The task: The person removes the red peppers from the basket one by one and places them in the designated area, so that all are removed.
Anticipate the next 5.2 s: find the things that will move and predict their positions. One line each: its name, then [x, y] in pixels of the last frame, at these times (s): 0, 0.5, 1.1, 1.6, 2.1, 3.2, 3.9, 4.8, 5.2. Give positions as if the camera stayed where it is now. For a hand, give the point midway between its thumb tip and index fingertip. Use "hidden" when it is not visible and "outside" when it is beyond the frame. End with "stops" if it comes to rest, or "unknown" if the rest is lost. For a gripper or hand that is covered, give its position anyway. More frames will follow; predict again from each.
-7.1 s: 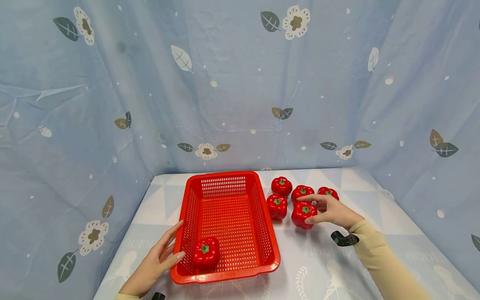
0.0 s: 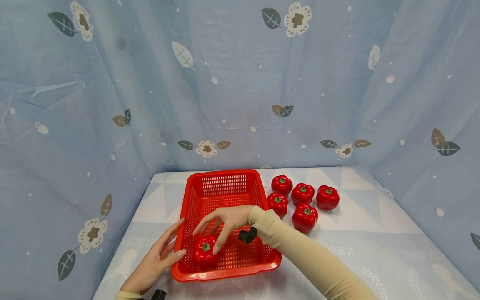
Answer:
red bell pepper: [207, 251] [207, 251] [207, 250] [204, 250] [203, 251] [207, 237] [218, 224] [270, 196] [290, 192]
right hand: [202, 241] [200, 248] [201, 249] [199, 250] [198, 249] [201, 238] [213, 224] [265, 194] [287, 188]

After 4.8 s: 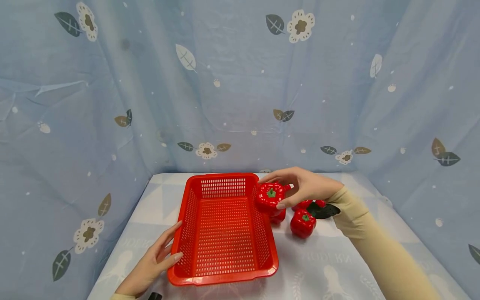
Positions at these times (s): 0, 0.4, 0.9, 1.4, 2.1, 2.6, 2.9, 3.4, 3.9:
red bell pepper: [271, 197] [290, 193] [311, 195] [322, 202] [334, 219] [332, 229] [332, 230] [329, 234] [330, 234]
right hand: [266, 195] [288, 189] [308, 190] [321, 198] [333, 213] [331, 223] [331, 225] stops

